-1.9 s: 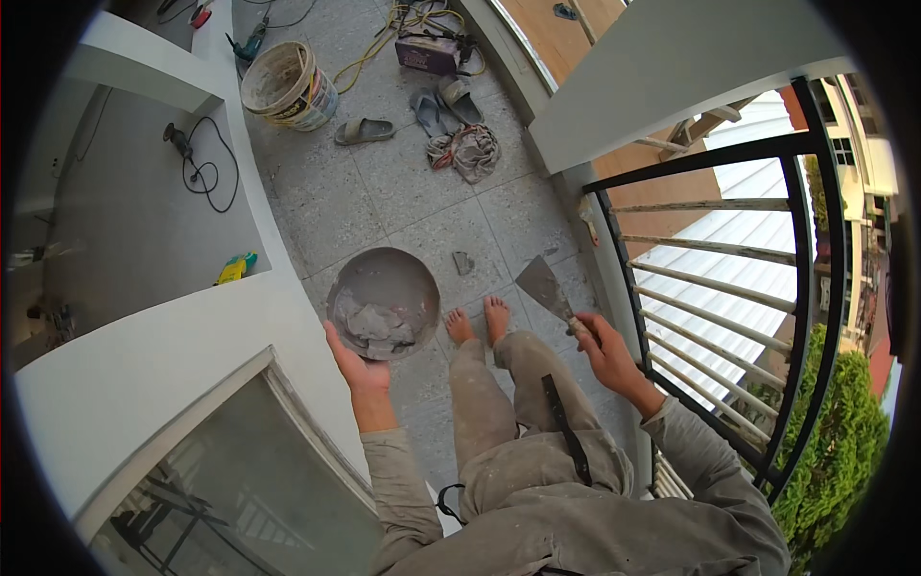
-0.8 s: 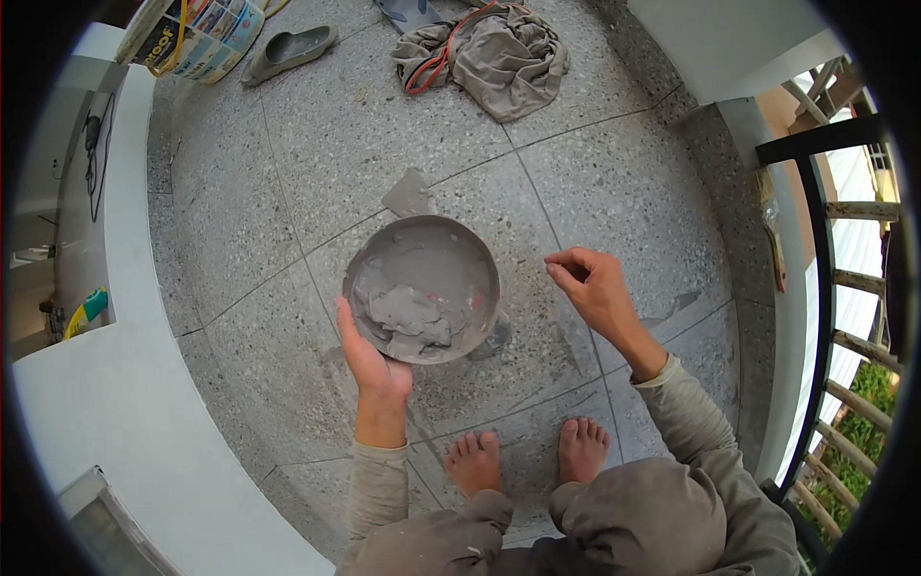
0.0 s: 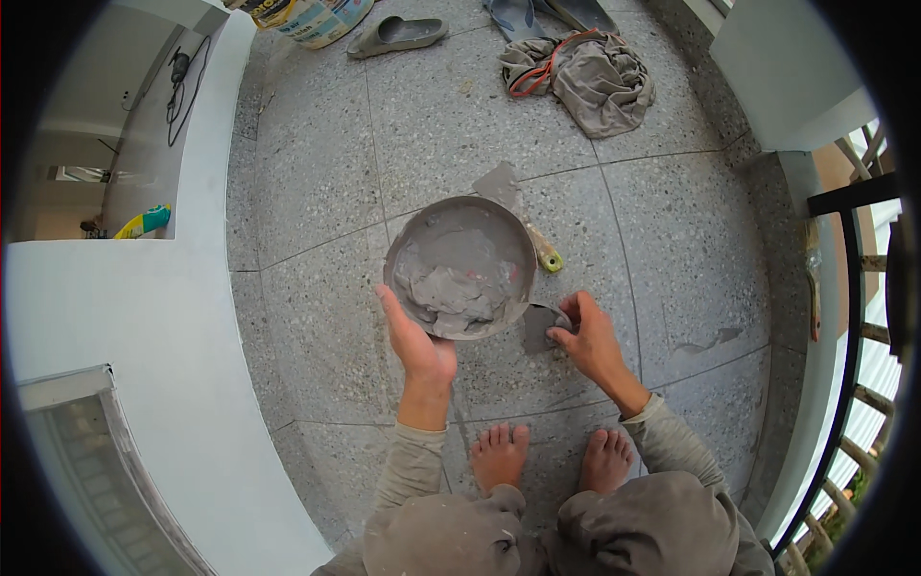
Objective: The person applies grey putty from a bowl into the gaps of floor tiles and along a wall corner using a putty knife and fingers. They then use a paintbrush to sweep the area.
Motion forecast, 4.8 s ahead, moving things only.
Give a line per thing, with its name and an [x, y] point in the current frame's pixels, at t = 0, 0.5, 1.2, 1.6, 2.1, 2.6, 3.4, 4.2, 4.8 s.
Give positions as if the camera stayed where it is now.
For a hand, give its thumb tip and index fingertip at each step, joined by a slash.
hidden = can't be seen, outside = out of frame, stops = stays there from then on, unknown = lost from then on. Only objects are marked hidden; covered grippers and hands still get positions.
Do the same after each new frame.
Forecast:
round bowl of grey putty: [460, 268] [537, 278] [531, 287] [569, 301] [539, 266] hidden hidden [477, 179] [377, 216]
putty knife with green-tipped handle: [521, 220] [521, 220] [521, 220] [521, 220] [521, 220] [521, 220] [521, 220] [494, 111] [470, 115]
small flat grey scraper: [543, 328] [576, 304] [682, 266] [724, 151] [671, 154] [700, 136] [599, 177] [575, 165] [593, 143]
left hand: [377, 285]/[405, 258] [460, 271]/[489, 255] [458, 272]/[485, 262] [500, 270]/[532, 267] [475, 249]/[499, 243] unknown
right hand: [552, 327]/[567, 300] [593, 326]/[590, 315] [683, 262]/[673, 256] [723, 158]/[730, 146] [669, 181]/[668, 158] [712, 154]/[709, 139] [619, 225]/[604, 202] [590, 210]/[579, 185] [610, 175]/[610, 147]

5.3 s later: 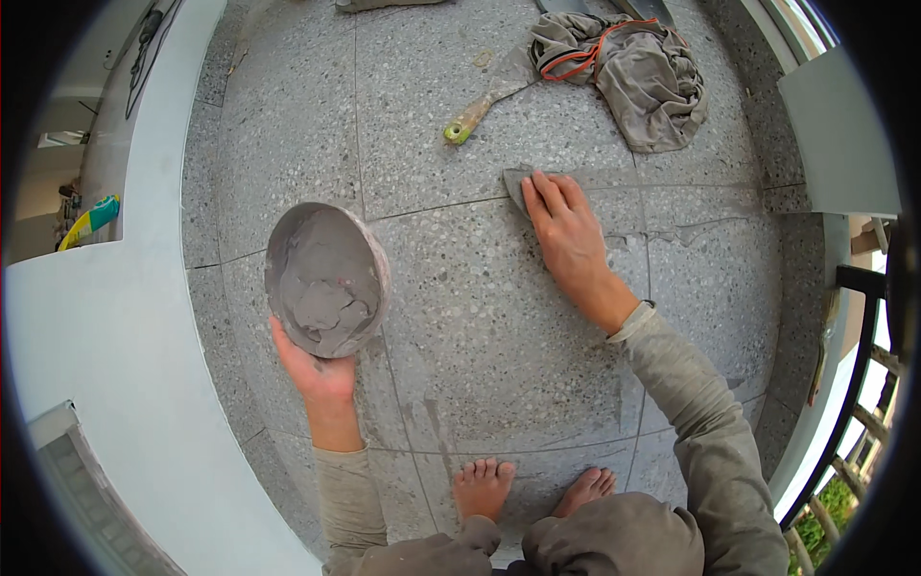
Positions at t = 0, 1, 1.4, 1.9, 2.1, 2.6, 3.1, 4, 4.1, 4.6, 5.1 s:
round bowl of grey putty: [327, 279] [303, 377] [304, 379] [303, 385] [305, 387] [313, 377] [316, 363] [366, 332] [357, 336] [321, 335] [518, 286]
small flat grey scraper: [520, 189] [465, 238] [514, 176] [384, 218] [427, 274] [359, 278] [507, 246] [742, 208] [698, 213] [699, 267] [693, 334]
left hand: [274, 309]/[297, 274] [262, 409]/[273, 374] [262, 412]/[274, 379] [265, 418]/[276, 384] [266, 421]/[276, 386] [273, 412]/[283, 376] [274, 392]/[287, 359] [308, 353]/[329, 319] [307, 351]/[327, 317] [271, 367]/[287, 328] [430, 273]/[463, 252]
right hand: [545, 221]/[533, 183] [488, 248]/[469, 213] [510, 199]/[515, 169] [414, 243]/[393, 213] [460, 269]/[439, 234] [378, 287]/[373, 269] [439, 334]/[423, 318] [749, 224]/[752, 202] [718, 233]/[720, 208] [399, 294]/[396, 284] [706, 345]/[700, 327]

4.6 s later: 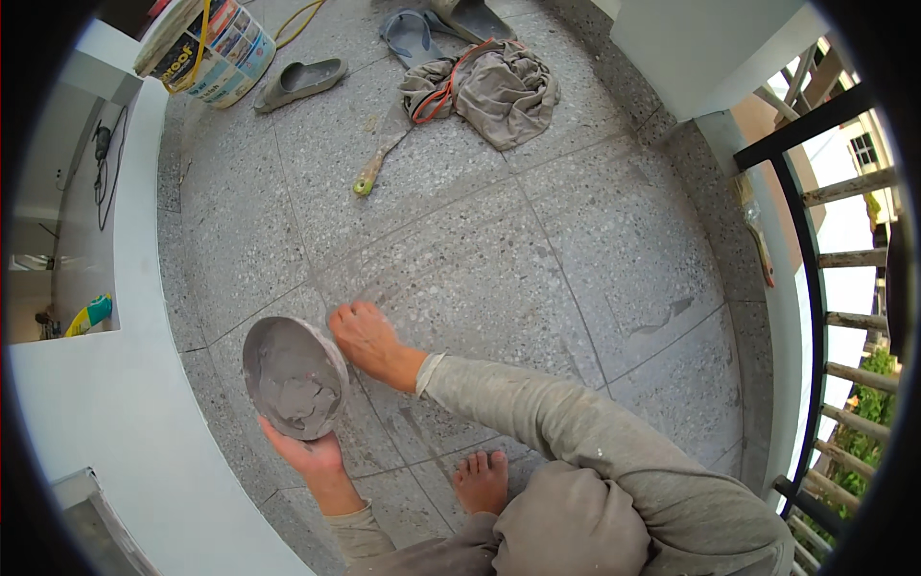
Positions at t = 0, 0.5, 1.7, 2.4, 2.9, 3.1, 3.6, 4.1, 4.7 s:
round bowl of grey putty: [295, 377] [436, 288] [461, 294] [462, 297] [464, 297] [461, 301] stops
small flat grey scraper: [587, 214] [599, 268] [636, 129] [630, 123] [625, 127] [636, 156] [651, 176] [653, 156] [670, 176]
left hand: [260, 412]/[267, 379] [361, 297]/[387, 278] [394, 288]/[409, 285] stops
right hand: [349, 329]/[345, 322] [615, 270]/[603, 260] [650, 146]/[637, 127] [641, 142]/[628, 123] [630, 145]/[623, 125] [643, 173]/[640, 158] [659, 183]/[652, 161] [662, 183]/[645, 165] [675, 184]/[674, 162]

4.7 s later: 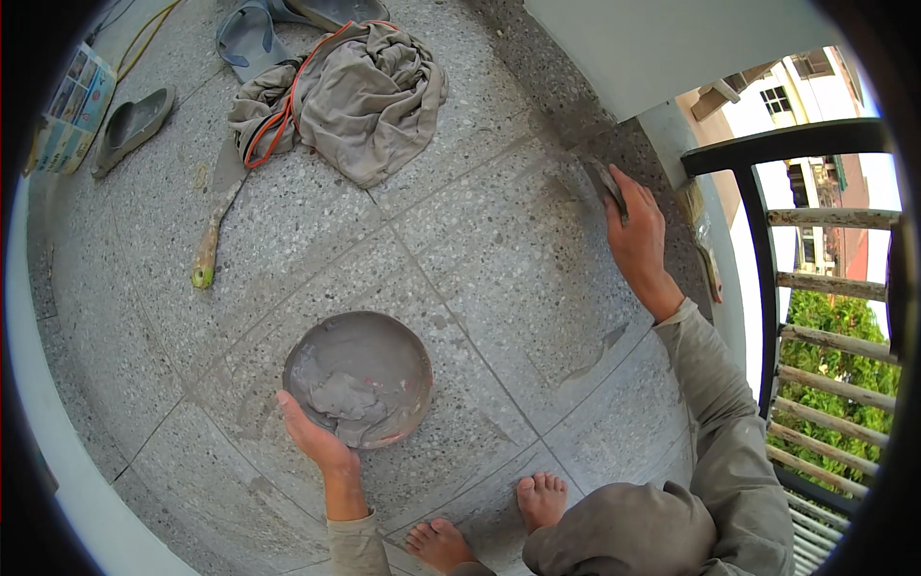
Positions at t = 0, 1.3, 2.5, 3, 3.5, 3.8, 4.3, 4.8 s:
round bowl of grey putty: [357, 380] [323, 380] [320, 375] [323, 373] [317, 372] [316, 375] stops
small flat grey scraper: [606, 187] [537, 154] [569, 139] [567, 137] [582, 162] [559, 140] [574, 156] [580, 152]
left hand: [277, 391]/[295, 371] [265, 388]/[285, 361] [262, 382]/[281, 359] stops
right hand: [612, 197]/[612, 170] [527, 141]/[549, 166] [545, 135]/[579, 152] [540, 138]/[574, 147] [561, 159]/[579, 171] [538, 136]/[561, 151] [551, 144]/[568, 162] [568, 155]/[578, 160]

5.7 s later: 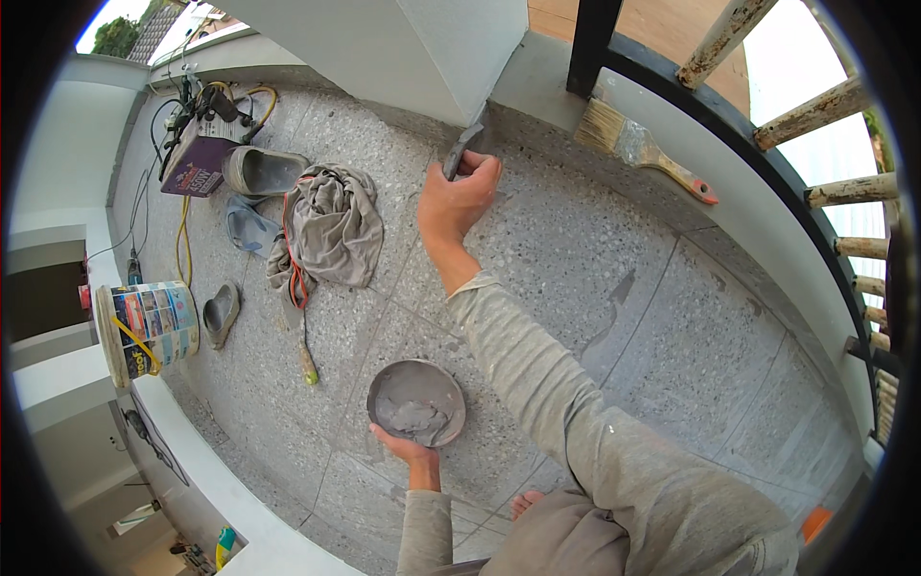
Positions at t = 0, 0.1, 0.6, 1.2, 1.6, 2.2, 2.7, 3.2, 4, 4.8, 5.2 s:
round bowl of grey putty: [416, 405] [413, 405] [413, 405] [414, 405] [416, 406] [479, 376] [508, 345] stops
small flat grey scraper: [460, 150] [454, 157] [479, 155] [479, 196] [465, 187] [524, 285] [531, 342] [544, 357] [543, 345] [609, 252] [643, 251]
left hand: [369, 423]/[383, 398] [368, 423]/[383, 399] [368, 421]/[383, 396] [367, 423]/[383, 400] [369, 423]/[385, 401] [405, 381]/[430, 369] [498, 326]/[488, 299] [537, 386]/[496, 337] [562, 376]/[508, 317] [614, 292]/[591, 254] [601, 258]/[581, 248]
right hand: [440, 161]/[464, 157] [436, 169]/[461, 165] [470, 168]/[486, 162] [470, 184]/[493, 188] [448, 188]/[470, 183] [539, 290]/[529, 270] [551, 342]/[540, 318] [568, 353]/[556, 337] [564, 351]/[552, 346] [632, 245]/[617, 251] [664, 244]/[653, 248]

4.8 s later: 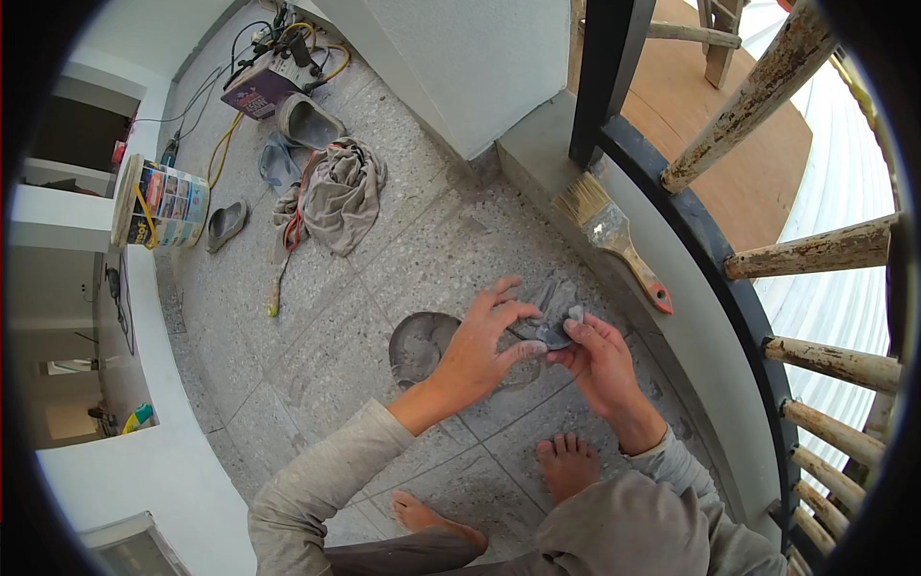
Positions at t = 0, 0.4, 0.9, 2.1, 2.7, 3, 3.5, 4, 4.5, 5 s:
small flat grey scraper: [547, 315] [588, 330] [606, 352] [633, 374] [632, 374] [629, 401] [643, 408] [601, 359] [498, 374] [448, 393]
left hand: [536, 352]/[530, 310] [538, 317]/[527, 302] [522, 221]/[507, 196] [596, 318]/[589, 276] [527, 218]/[515, 187] [546, 248]/[536, 214] [607, 337]/[609, 297] [458, 362]/[450, 341] [413, 397]/[397, 378] [439, 402]/[408, 393]
right hand: [571, 319]/[555, 318] [612, 332]/[600, 332] [623, 355]/[613, 351] [644, 386]/[636, 370] [643, 385]/[637, 372] [637, 412]/[632, 400] [654, 417]/[648, 403] [617, 365]/[606, 352] [507, 383]/[502, 361] [454, 393]/[461, 383]

